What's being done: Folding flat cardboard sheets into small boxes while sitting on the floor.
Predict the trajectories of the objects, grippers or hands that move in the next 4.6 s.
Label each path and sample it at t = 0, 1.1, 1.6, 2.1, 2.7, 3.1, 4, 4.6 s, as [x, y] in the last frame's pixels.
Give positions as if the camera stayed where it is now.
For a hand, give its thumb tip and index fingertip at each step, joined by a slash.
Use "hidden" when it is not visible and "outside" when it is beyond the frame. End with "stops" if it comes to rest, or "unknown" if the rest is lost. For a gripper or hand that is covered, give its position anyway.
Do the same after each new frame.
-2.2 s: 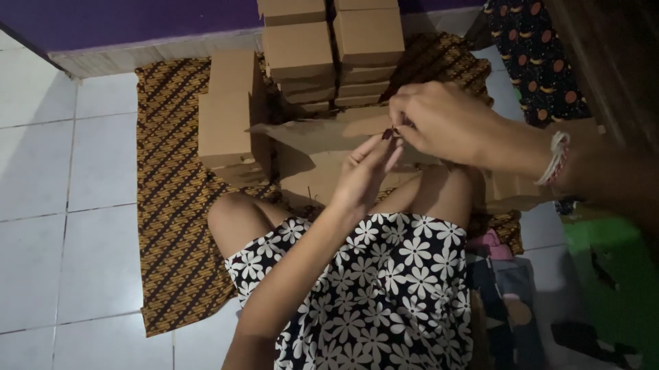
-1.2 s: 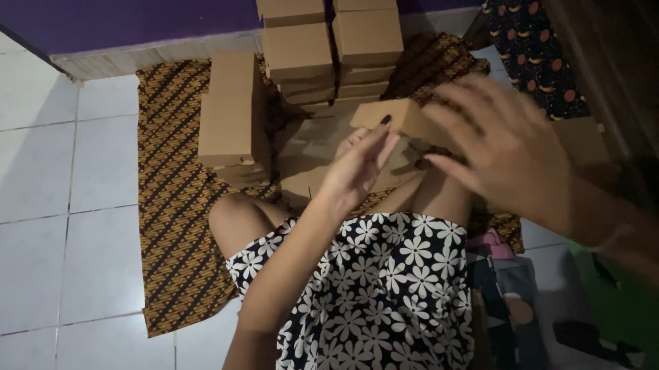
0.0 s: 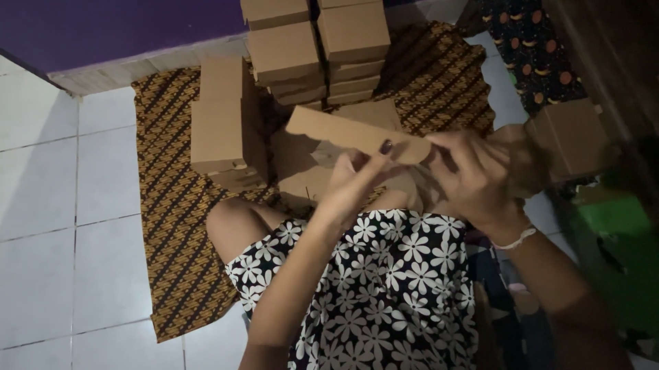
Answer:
left hand: [390, 145]/[385, 160] [385, 170]/[370, 165] [362, 159]/[359, 159] [368, 159]/[363, 146] [371, 161]/[365, 146] [371, 162]/[364, 147] [373, 164]/[367, 149] [359, 158]/[354, 142]
right hand: [434, 137]/[430, 135] [418, 146]/[418, 145] [413, 142]/[413, 140] [398, 146]/[403, 144] [391, 150]/[398, 146] [388, 154]/[392, 150] [383, 153]/[382, 153] [372, 176]/[362, 170]

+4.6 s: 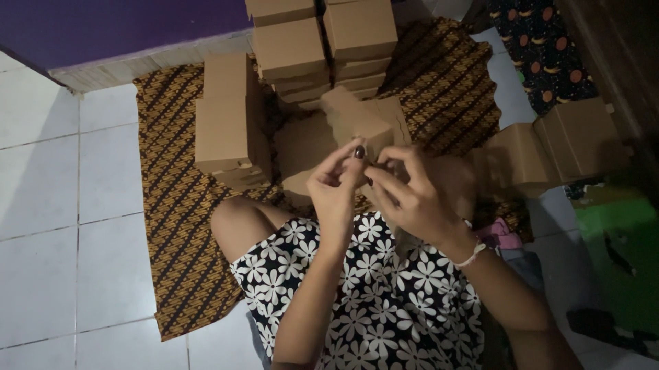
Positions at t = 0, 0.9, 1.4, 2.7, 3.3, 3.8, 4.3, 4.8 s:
brown cardboard box blank with scalloped flaps: [366, 144] [349, 159] [334, 143] [345, 159] [349, 165] [333, 165] [335, 174] [338, 178]
left hand: [365, 157]/[360, 141] [312, 131]/[316, 131] [295, 136]/[300, 134] [367, 157]/[354, 169] [395, 189]/[371, 176] [373, 193]/[368, 173] [343, 190]/[355, 178] [356, 194]/[371, 172]
right hand: [378, 175]/[368, 169] [422, 158]/[423, 142] [370, 228]/[393, 199] [416, 176]/[415, 178] [425, 162]/[424, 162] [416, 167]/[421, 171] [402, 168]/[407, 175] [400, 167]/[405, 172]

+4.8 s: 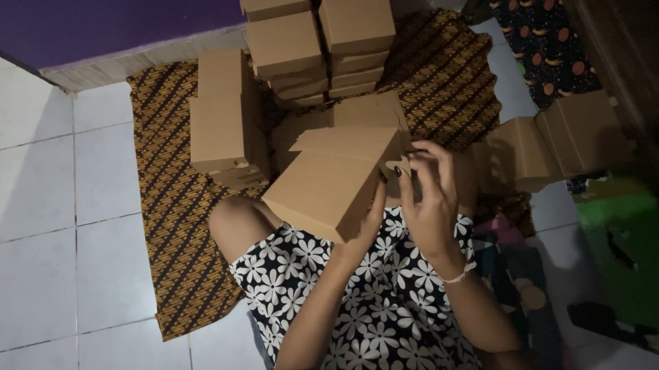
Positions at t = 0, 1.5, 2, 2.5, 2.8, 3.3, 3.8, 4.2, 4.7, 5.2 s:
brown cardboard box blank with scalloped flaps: [335, 177] [333, 180] [331, 180] [332, 180] [328, 176] [329, 172] [341, 163] [356, 166] [337, 176] [358, 149]
left hand: [353, 193]/[369, 170] [355, 189]/[359, 170] [380, 186]/[380, 173] [382, 188]/[381, 183] [374, 191]/[380, 199] [360, 145]/[342, 169] [283, 169]/[290, 158] [283, 178]/[294, 170] [297, 180]/[304, 171] [360, 183]/[345, 153]
right hand: [397, 165]/[402, 170] [399, 171]/[399, 171] [392, 171]/[392, 175] [385, 177]/[385, 176] [380, 190]/[372, 169] [383, 199]/[365, 182] [490, 173]/[504, 141] [419, 193]/[424, 188] [426, 156]/[415, 159] [405, 161]/[408, 160]

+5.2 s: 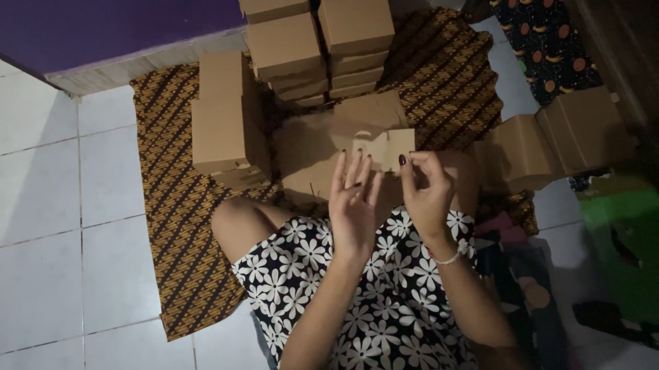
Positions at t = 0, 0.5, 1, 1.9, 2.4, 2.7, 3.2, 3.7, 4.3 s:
brown cardboard box blank with scalloped flaps: [355, 149] [352, 167] [348, 151] [335, 171] [345, 177] [347, 167] [353, 170] stops
left hand: [358, 183]/[343, 153] [356, 165]/[351, 171] [345, 165]/[351, 162] [369, 180]/[359, 168] [393, 192]/[373, 180] [374, 179]/[374, 180] [365, 172]/[370, 194] stops
right hand: [402, 160]/[406, 159] [403, 162]/[403, 160] [393, 170]/[391, 169] [384, 168]/[380, 168] [386, 153]/[383, 154] [385, 149]/[383, 150] [384, 156]/[385, 157] [378, 160]/[383, 159] [379, 157]/[388, 162]

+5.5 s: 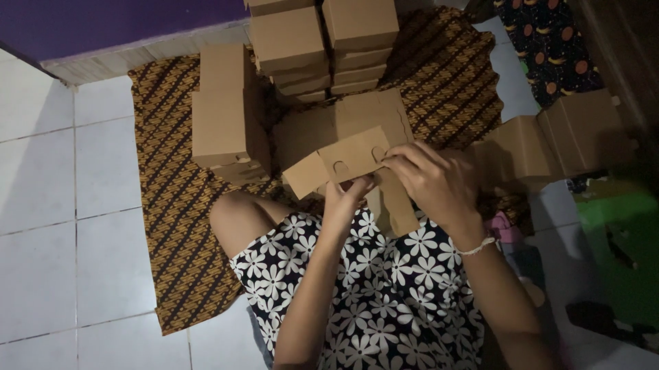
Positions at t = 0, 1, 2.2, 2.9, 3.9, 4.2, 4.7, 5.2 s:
brown cardboard box blank with scalloped flaps: [355, 166] [350, 167] [372, 177] stops
left hand: [371, 183]/[364, 163] [372, 192]/[372, 179] [334, 158]/[347, 154] [333, 161]/[327, 147] [369, 174]/[364, 161] [370, 176]/[365, 164] [370, 175]/[364, 164] [373, 175]/[367, 159]
right hand: [388, 157]/[397, 161] [373, 184]/[361, 172] [394, 158]/[389, 157] [400, 158]/[394, 156] [391, 161]/[394, 163] [393, 161]/[395, 164] [392, 161]/[396, 163] [390, 164]/[391, 166]

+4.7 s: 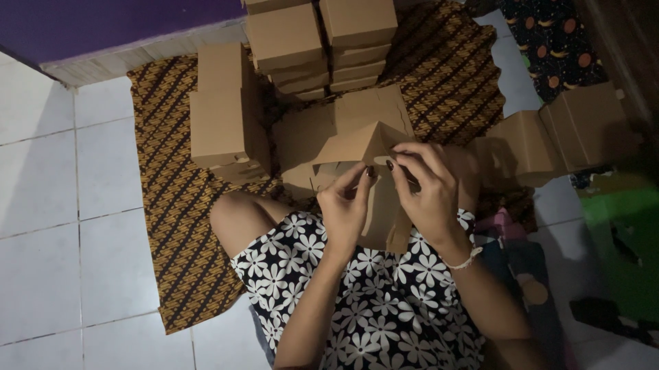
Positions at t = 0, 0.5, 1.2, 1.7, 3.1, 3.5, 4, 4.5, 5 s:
brown cardboard box blank with scalloped flaps: [369, 173] [369, 173] [364, 169] [358, 164] [360, 152] [349, 154] [342, 176] [342, 171] [348, 168]
left hand: [368, 174]/[363, 163] [371, 174]/[365, 158] [371, 173]/[365, 156] [371, 173]/[369, 157] [337, 151]/[345, 150] [376, 159]/[384, 168] [355, 156]/[365, 173] [345, 157]/[357, 157] [371, 163]/[379, 187]
right hand: [391, 159]/[394, 161] [388, 163]/[389, 164] [384, 166]/[383, 165] [377, 171]/[376, 161] [412, 164]/[418, 125] [393, 163]/[377, 151] [410, 163]/[392, 153] [410, 168]/[386, 168] [386, 173]/[381, 155]

